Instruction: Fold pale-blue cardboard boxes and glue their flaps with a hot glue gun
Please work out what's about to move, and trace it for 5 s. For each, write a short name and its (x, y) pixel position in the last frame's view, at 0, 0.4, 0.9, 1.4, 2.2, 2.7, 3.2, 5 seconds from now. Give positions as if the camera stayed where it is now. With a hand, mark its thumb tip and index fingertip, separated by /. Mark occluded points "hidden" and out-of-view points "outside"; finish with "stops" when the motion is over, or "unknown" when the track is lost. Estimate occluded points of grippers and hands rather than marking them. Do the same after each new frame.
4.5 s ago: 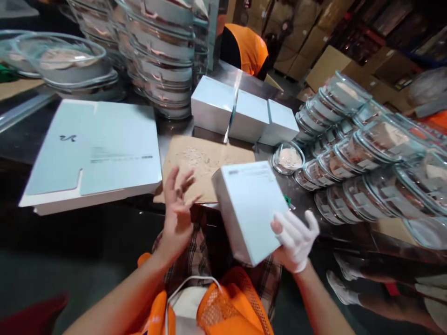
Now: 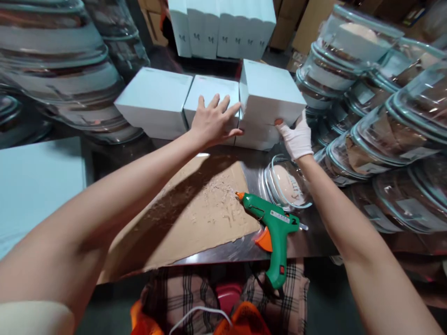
pale-blue cardboard box: (36, 188) (36, 188) (36, 188) hidden outside (213, 320) outside (201, 325)
green hot glue gun: (275, 224) (275, 224) (275, 224) (275, 224) (275, 224) (275, 224) (275, 224) outside
left hand: (243, 135)/(241, 103) (244, 131)/(239, 96) outside unknown
right hand: (275, 117)/(291, 96) (277, 120)/(299, 104) (288, 280)/(292, 270) outside unknown

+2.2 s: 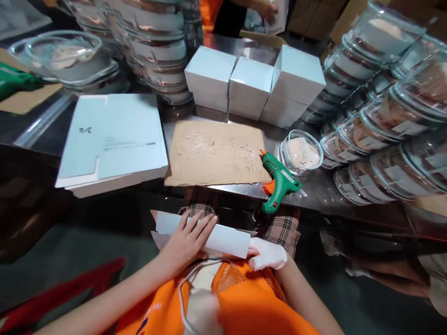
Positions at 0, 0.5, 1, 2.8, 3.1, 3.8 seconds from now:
pale-blue cardboard box: (206, 239) (238, 214) (242, 241) (231, 213) (225, 218) (237, 229)
green hot glue gun: (281, 179) (281, 179) (281, 179) (275, 220) (277, 209) (281, 173)
left hand: (208, 250)/(218, 223) (217, 240)/(211, 222) (218, 268)/(215, 231) (229, 219)/(224, 203) (215, 212)/(209, 198) (222, 221)/(217, 202)

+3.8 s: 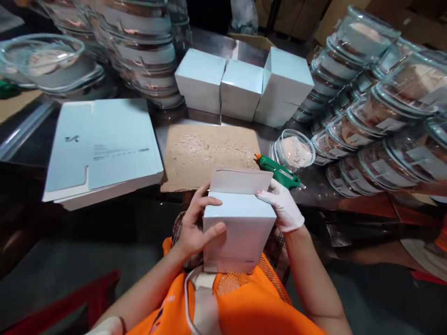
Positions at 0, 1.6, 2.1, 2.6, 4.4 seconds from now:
pale-blue cardboard box: (237, 228) (231, 217) (239, 219) (247, 221) (240, 215)
left hand: (222, 222)/(216, 203) (219, 232)/(217, 194) unknown
right hand: (254, 190)/(251, 183) (275, 181)/(275, 177) (280, 146)/(291, 119) unknown

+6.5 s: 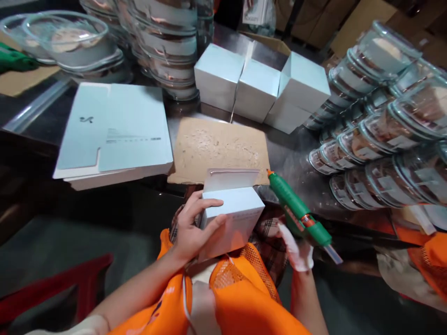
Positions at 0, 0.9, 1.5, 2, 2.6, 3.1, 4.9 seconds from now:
pale-blue cardboard box: (232, 218) (238, 230) (238, 229) (230, 208) (266, 64) stops
pale-blue cardboard box: (117, 128) (117, 128) (117, 128) (117, 128) (117, 128) (85, 121) hidden
green hot glue gun: (298, 211) (282, 173) stops
left hand: (222, 213)/(221, 204) (218, 207)/(209, 187) (225, 210)/(229, 212) unknown
right hand: (277, 219)/(275, 219) (278, 216)/(254, 201) (263, 215)/(257, 209) (250, 228)/(243, 229) (264, 72)/(274, 51) (262, 196)/(259, 186) unknown

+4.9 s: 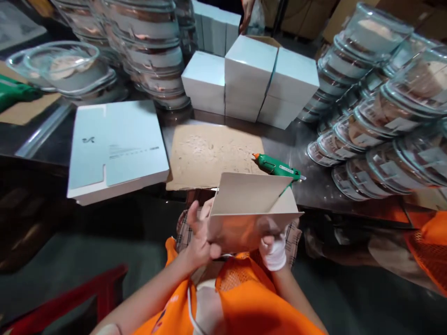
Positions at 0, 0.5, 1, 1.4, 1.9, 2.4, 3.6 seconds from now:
pale-blue cardboard box: hidden (250, 222) (221, 209) (237, 214) (239, 211) (232, 218) (231, 241)
green hot glue gun: (277, 168) (277, 168) (278, 173) (327, 183) (312, 192) (301, 198) (280, 173)

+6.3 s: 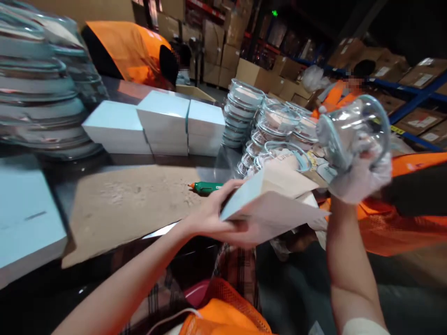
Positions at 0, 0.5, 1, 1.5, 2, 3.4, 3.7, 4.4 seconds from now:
pale-blue cardboard box: (274, 205) (208, 210) (153, 215) (152, 227) (149, 222) (164, 243) (155, 251) (166, 253)
green hot glue gun: (208, 189) (208, 189) (208, 189) (208, 189) (208, 189) (198, 238) (227, 208) (196, 188)
round lidded glass container: (353, 135) (246, 180) (150, 220) hidden hidden hidden hidden hidden

